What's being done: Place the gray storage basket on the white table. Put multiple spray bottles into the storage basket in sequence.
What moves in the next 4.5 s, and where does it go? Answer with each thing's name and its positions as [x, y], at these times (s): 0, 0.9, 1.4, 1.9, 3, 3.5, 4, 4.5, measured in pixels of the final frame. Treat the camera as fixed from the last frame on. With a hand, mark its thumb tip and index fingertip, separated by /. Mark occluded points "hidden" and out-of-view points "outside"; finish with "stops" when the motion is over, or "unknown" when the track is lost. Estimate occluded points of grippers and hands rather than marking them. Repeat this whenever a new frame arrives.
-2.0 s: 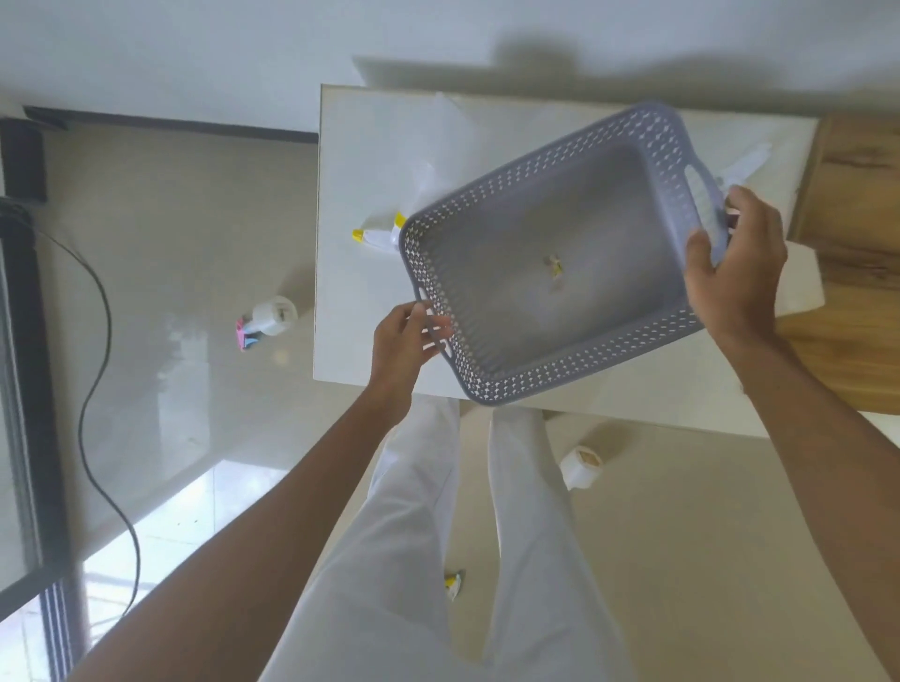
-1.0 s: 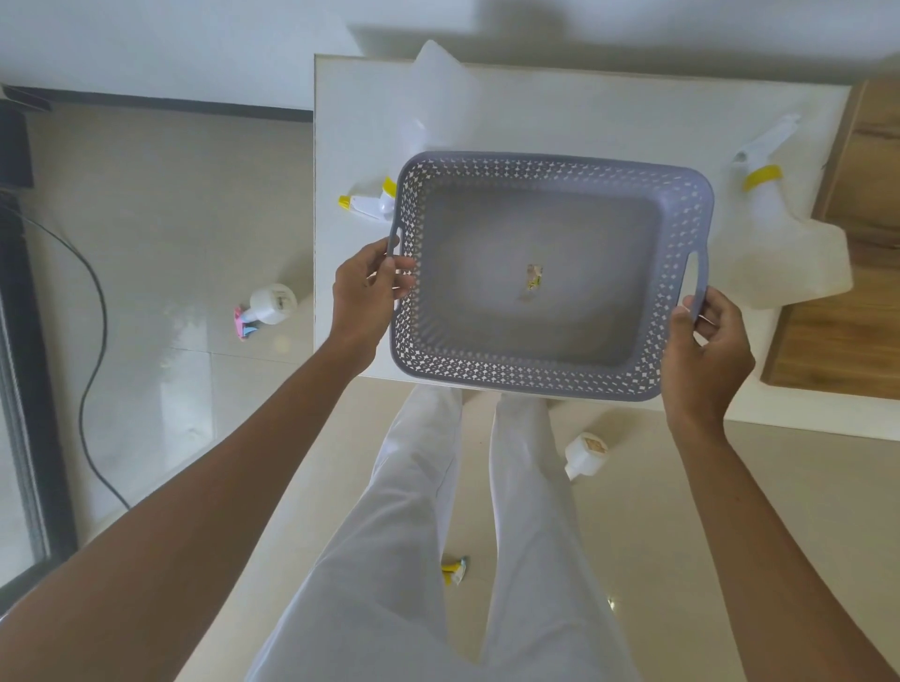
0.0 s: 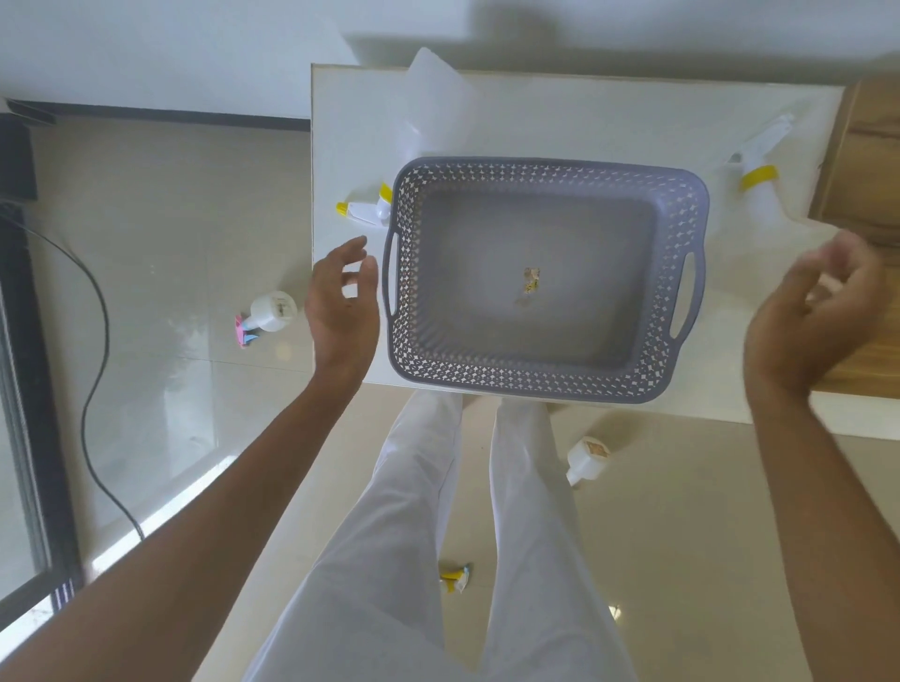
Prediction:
spray bottle with yellow nozzle and collar: [425, 129] [417, 122] [372, 57] [424, 111] [439, 212] [444, 221] stops
spray bottle with white nozzle and yellow collar: [773, 239] [773, 239] [773, 239] [773, 239] [773, 239] [773, 239] [773, 239] [802, 253]
left hand: [364, 259]/[365, 240] [370, 225]/[361, 192] [284, 86]/[295, 73] [313, 108]/[280, 35] [440, 245]/[410, 196] [391, 306]/[380, 281] [690, 327]/[715, 312] [727, 318]/[728, 288]
right hand: [815, 250]/[834, 234] [675, 109]/[683, 78] [435, 124]/[409, 3] [391, 172]/[452, 93] [425, 215]/[442, 192] [511, 235]/[550, 192] [779, 188]/[797, 169] [798, 186]/[808, 183]

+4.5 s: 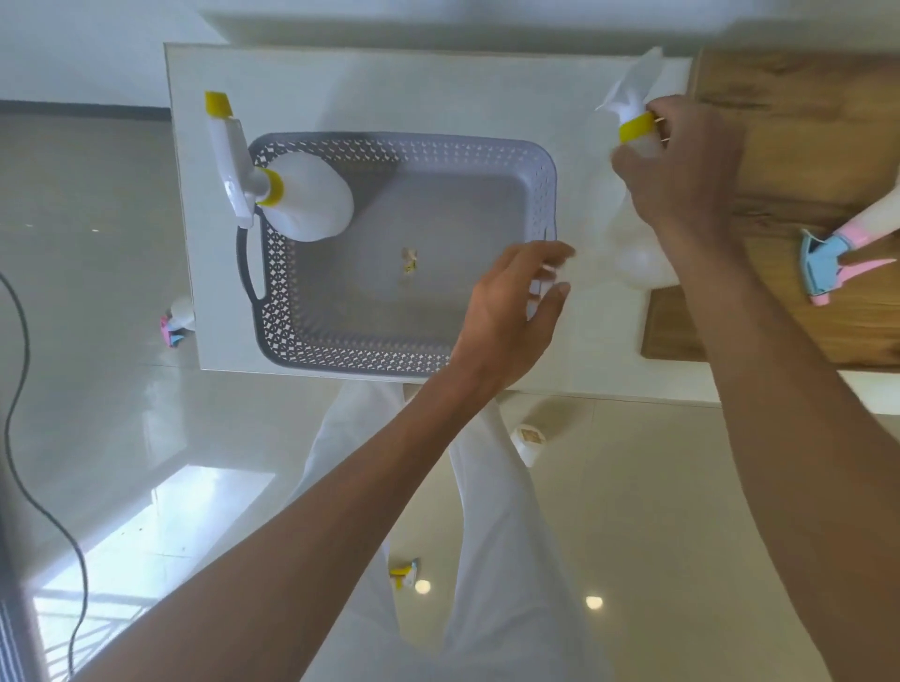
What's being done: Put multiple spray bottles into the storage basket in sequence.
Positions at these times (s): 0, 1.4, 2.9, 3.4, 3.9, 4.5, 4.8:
spray bottle with white nozzle and yellow collar: [640, 218] [310, 322] stops
spray bottle with blue head and pink trigger: [880, 218] [880, 218] [880, 218] [865, 239] [848, 262] [560, 274] [401, 253]
left hand: [559, 283]/[561, 254] [300, 356]/[272, 305] unknown
right hand: [629, 151]/[642, 148] [285, 343]/[294, 313] unknown

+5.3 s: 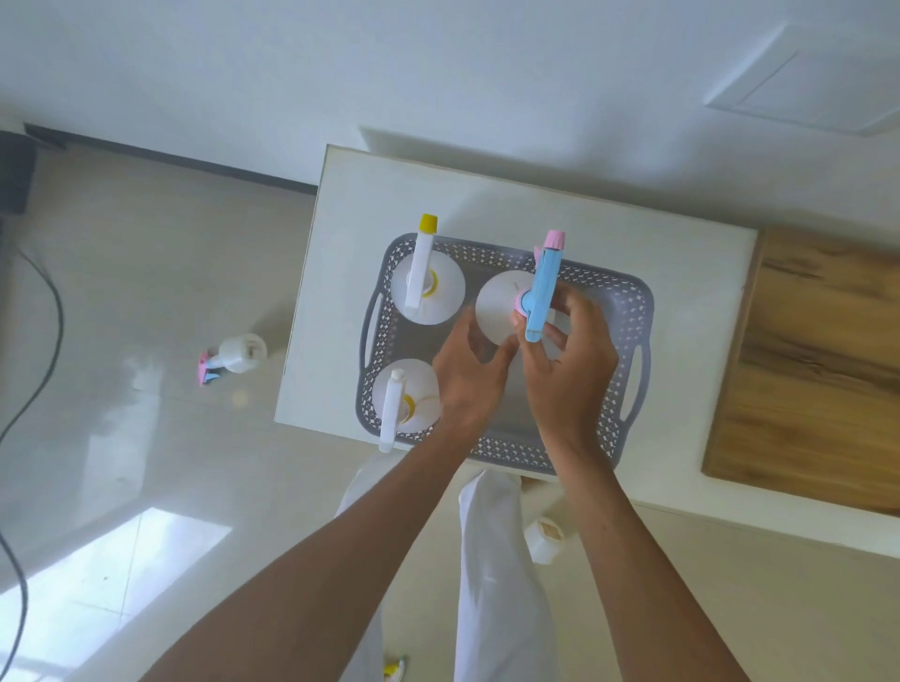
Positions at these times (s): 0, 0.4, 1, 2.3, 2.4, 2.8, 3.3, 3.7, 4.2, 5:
spray bottle with pink head and blue trigger: [236, 356] [236, 356] [236, 356] [236, 356] [236, 356] [225, 349] [168, 381] [95, 485] [451, 639] [493, 404]
left hand: [518, 336]/[495, 316] [509, 327]/[496, 316] [523, 411]/[513, 387] [166, 374]/[161, 376] [189, 369]/[189, 372] [226, 354]/[238, 361] [157, 366]/[184, 376] [77, 522]/[94, 440] outside/[414, 580] [497, 442]/[466, 408]
right hand: [525, 310]/[543, 286] [516, 301]/[536, 280] [533, 331]/[584, 303] [186, 358]/[191, 345] [203, 352]/[208, 335] [225, 354]/[234, 331] [169, 401]/[167, 374] outside/[26, 410] outside/[463, 678] [484, 427]/[502, 421]

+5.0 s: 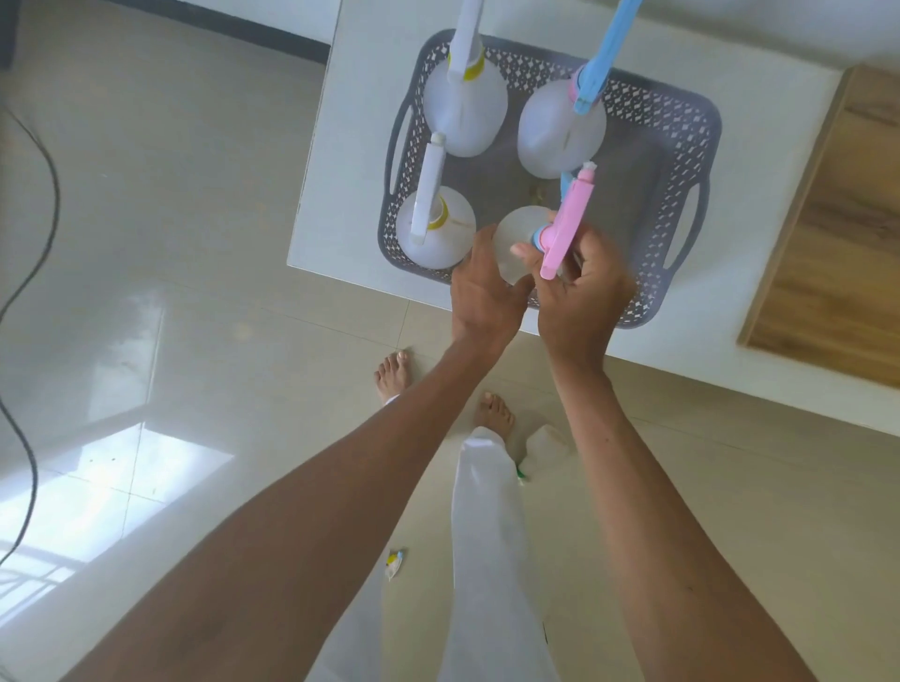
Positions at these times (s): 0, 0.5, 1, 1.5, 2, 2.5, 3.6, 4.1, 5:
spray bottle with green trigger and collar: [543, 451] [543, 451] [543, 451] [543, 451] [538, 452] [611, 497] [688, 234] [654, 154] [655, 152]
left hand: [532, 277]/[500, 242] [517, 305]/[487, 264] [539, 440]/[545, 412] [544, 462]/[583, 457] [526, 442]/[562, 442] [612, 500]/[602, 503] [690, 288]/[638, 198] [662, 184]/[615, 157] [508, 363]/[504, 339]
right hand: [525, 240]/[545, 238] [526, 254]/[569, 231] [661, 473]/[666, 471] [557, 494]/[574, 492] [564, 494]/[575, 487] [677, 532]/[666, 517] [726, 216]/[769, 191] [674, 145]/[708, 119] [584, 348]/[587, 329]

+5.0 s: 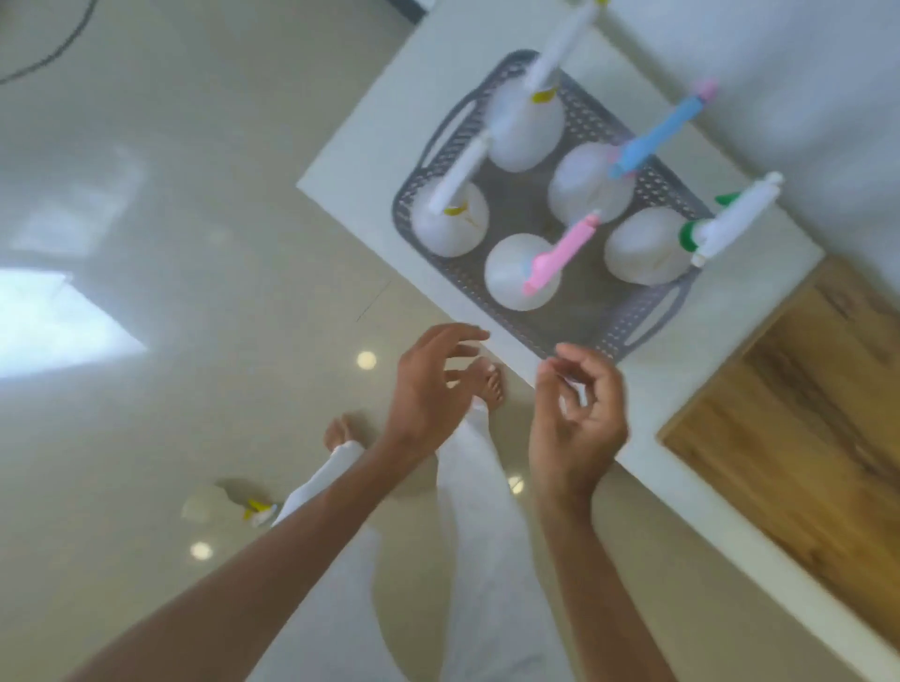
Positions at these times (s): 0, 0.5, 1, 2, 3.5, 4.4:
spray bottle with yellow trigger and blue nozzle: [219, 508] [219, 508] [215, 503] [95, 475] [590, 322] [584, 330]
left hand: [462, 361]/[468, 339] [117, 521]/[121, 508] [194, 516]/[174, 515] outside/[71, 492] [581, 343]/[571, 307] [273, 203]/[286, 168]
right hand: [532, 376]/[541, 361] [198, 479]/[192, 462] [201, 500]/[194, 488] [34, 514]/[3, 481] [608, 342]/[633, 320] [570, 360]/[627, 359]

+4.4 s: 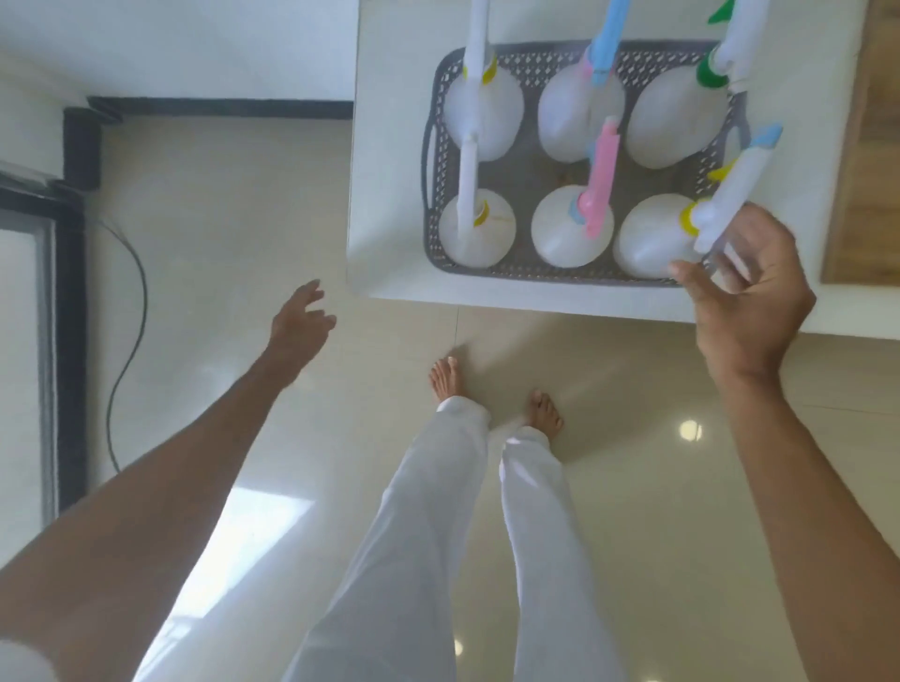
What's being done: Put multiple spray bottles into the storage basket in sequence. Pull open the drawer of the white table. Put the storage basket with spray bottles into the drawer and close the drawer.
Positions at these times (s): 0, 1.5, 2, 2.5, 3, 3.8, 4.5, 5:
white table drawer: hidden [550, 326] [550, 338] [550, 367] [539, 397] [532, 426] [540, 424] [540, 424]
left hand: [335, 322]/[327, 289] [350, 329]/[337, 300] [494, 409]/[481, 345] [495, 448]/[476, 387] [497, 509]/[471, 453] [493, 562]/[464, 516] [423, 149]/[435, 154] unknown
right hand: [675, 267]/[733, 226] [560, 381]/[597, 329] [557, 415]/[591, 353] [549, 463]/[586, 400] [536, 529]/[575, 469] [530, 583]/[563, 533] [789, 161]/[793, 169] unknown

